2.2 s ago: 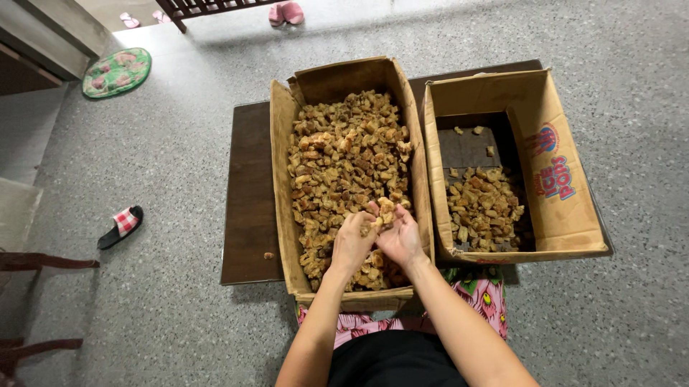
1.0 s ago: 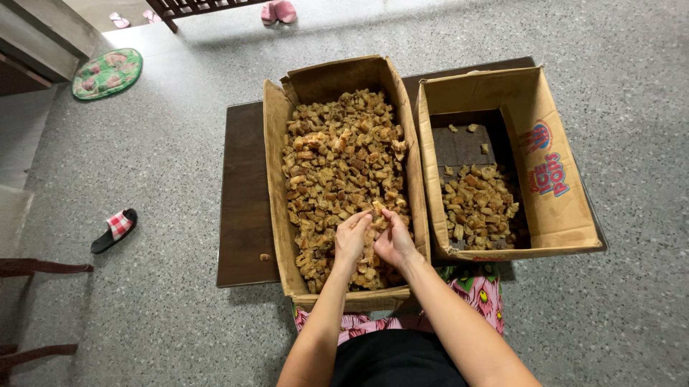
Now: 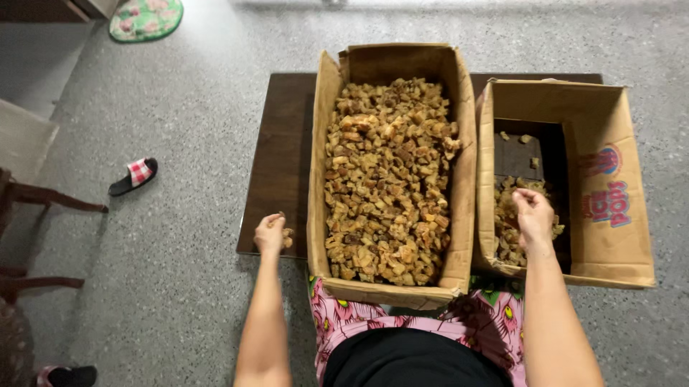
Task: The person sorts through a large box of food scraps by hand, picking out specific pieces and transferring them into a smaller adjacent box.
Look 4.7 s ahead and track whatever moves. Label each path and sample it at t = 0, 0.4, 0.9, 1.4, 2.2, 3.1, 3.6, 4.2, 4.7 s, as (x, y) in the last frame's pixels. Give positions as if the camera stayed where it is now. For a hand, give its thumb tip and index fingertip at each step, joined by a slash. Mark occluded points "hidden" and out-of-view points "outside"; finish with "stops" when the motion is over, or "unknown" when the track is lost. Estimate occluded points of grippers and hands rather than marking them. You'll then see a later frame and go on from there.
small reddish-brown scrap: (281, 216) (282, 238) stops
clump of golden fried scraps: hidden hidden (360, 217) (376, 220) (382, 220) (384, 217) (382, 218) (390, 220) (388, 223)
left hand: (281, 217)/(277, 213) (274, 220)/(272, 217) (352, 204)/(353, 197) (366, 207)/(374, 202) (365, 207)/(378, 213) (374, 215)/(381, 214) (373, 218)/(376, 208) (380, 216)/(385, 214) (383, 226)/(386, 208)
right hand: (514, 190)/(517, 185) (500, 182)/(504, 175) (373, 214)/(368, 205) (389, 214)/(383, 212) (406, 209)/(393, 207) (398, 210)/(386, 210) (397, 209)/(387, 208) (407, 203)/(396, 206) (400, 205)/(392, 214)

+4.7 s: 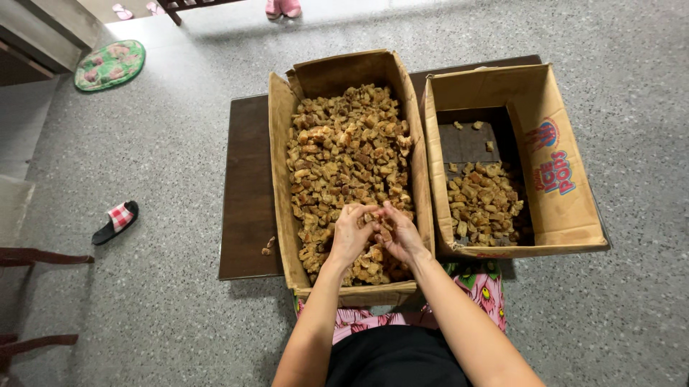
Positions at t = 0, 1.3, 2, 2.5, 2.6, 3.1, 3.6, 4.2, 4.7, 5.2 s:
clump of golden fried scraps: (377, 220) (385, 225) (381, 217) (380, 222) (382, 222) (389, 220) (491, 192) hidden hidden hidden
left hand: (372, 223)/(374, 206) (372, 212)/(378, 203) (336, 187)/(361, 187) (342, 179)/(377, 180) (357, 181)/(390, 180) (352, 191)/(355, 184) (385, 258)/(369, 211) (347, 220)/(349, 205) (333, 206)/(349, 200) (340, 211)/(357, 203)
right hand: (389, 202)/(381, 212) (395, 197)/(373, 212) (394, 200)/(376, 204) (396, 200)/(373, 203) (395, 199)/(370, 197) (398, 196)/(384, 203) (495, 166)/(504, 159) (380, 203)/(374, 196) (386, 208)/(379, 200) (392, 207)/(387, 212)

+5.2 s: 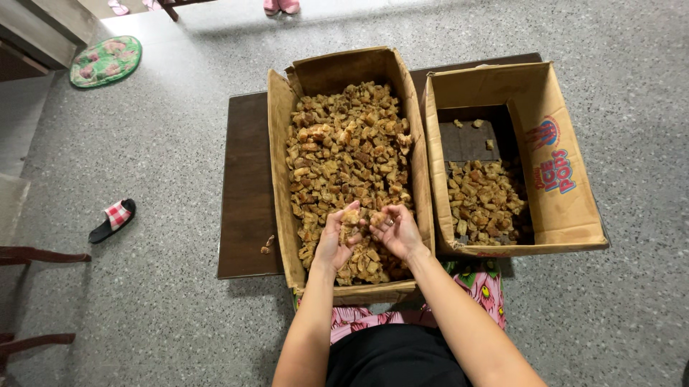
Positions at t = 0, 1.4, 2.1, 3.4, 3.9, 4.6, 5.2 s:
clump of golden fried scraps: (358, 220) (355, 213) (357, 217) (374, 214) (366, 218) (380, 222) (374, 226)
left hand: (339, 209)/(356, 201) (346, 209)/(358, 210) (341, 215)/(348, 206) (348, 202)/(356, 199) (329, 209)/(333, 198) (377, 197)/(371, 182) (363, 201)/(363, 197)
right hand: (392, 206)/(386, 210) (371, 215)/(360, 212) (377, 210)/(367, 202) (398, 199)/(378, 196) (395, 202)/(375, 193) (392, 197)/(366, 201) (374, 210)/(366, 207)

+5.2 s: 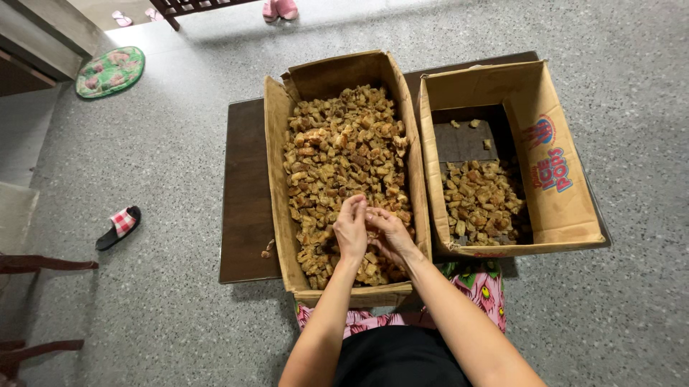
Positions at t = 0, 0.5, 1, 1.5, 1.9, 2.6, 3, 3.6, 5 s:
clump of golden fried scraps: (372, 228) (376, 225) (379, 210) (487, 183) hidden hidden hidden hidden hidden
large pale orange clump of fried scraps: (312, 137) (312, 137) (312, 137) (321, 141) (328, 144) (353, 206) (358, 219) (372, 222) (368, 222)
left hand: (361, 203)/(361, 199) (362, 208)/(362, 202) (376, 210)/(372, 191) (342, 153)/(337, 119) (344, 149)/(342, 137) (333, 189)/(352, 187) (358, 204)/(358, 190) (382, 230)/(374, 188) (366, 213)/(369, 211)
right hand: (372, 211)/(364, 209) (381, 211)/(375, 209) (387, 191)/(378, 198) (503, 160)/(488, 165) (450, 159)/(456, 151) (377, 193)/(365, 190) (385, 199)/(369, 201) (378, 204)/(374, 203) (384, 200)/(361, 201)

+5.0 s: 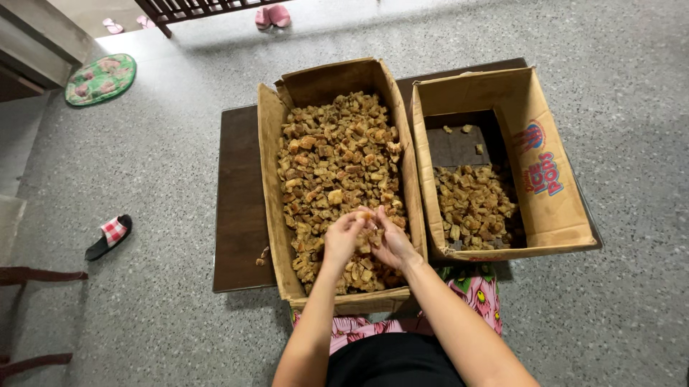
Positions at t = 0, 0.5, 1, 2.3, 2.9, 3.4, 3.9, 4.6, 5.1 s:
large pale orange clump of fried scraps: (367, 230) (362, 224) (362, 235) (356, 223) (352, 225) (356, 226) (360, 223) (352, 231) (349, 230)
left hand: (365, 221)/(368, 219) (359, 223)/(354, 215) (355, 220)/(366, 221) (352, 210)/(355, 204) (342, 213)/(356, 217) (344, 214)/(357, 220) (352, 216)/(359, 212) (337, 213)/(355, 221) (343, 213)/(357, 225)
right hand: (383, 208)/(360, 209) (369, 217)/(370, 217) (383, 213)/(378, 217) (368, 216)/(362, 215) (368, 216)/(364, 215) (379, 216)/(369, 210) (360, 223)/(357, 218) (377, 218)/(370, 221) (364, 224)/(354, 215)

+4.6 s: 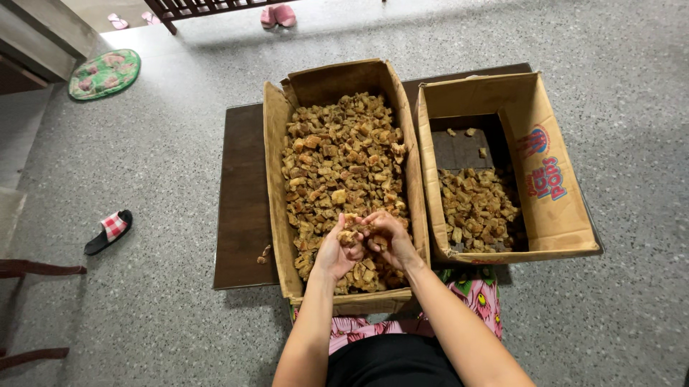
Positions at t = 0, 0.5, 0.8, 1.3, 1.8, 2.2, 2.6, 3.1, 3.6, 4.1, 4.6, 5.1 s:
large pale orange clump of fried scraps: (354, 232) (352, 231) (359, 238) (379, 231) (373, 225) (374, 227) (375, 230) (385, 227) (375, 223) (366, 220) (361, 225) (370, 222)
left hand: (339, 214)/(357, 222) (345, 215)/(359, 227) (355, 221)/(369, 236) (369, 240)/(378, 230) (357, 219)/(357, 217) (365, 226)/(364, 227) (363, 224)/(373, 228) (372, 224)/(375, 217) (344, 211)/(360, 202) (355, 213)/(360, 206) (350, 211)/(359, 215) (338, 210)/(349, 207)
right hand: (380, 219)/(372, 222) (366, 225)/(356, 216) (371, 218)/(367, 224) (383, 212)/(374, 221) (384, 209)/(368, 217) (371, 218)/(367, 219) (383, 212)/(377, 214) (399, 205)/(374, 208) (395, 204)/(383, 215) (373, 217)/(367, 215) (368, 224)/(366, 218) (377, 221)/(375, 212)

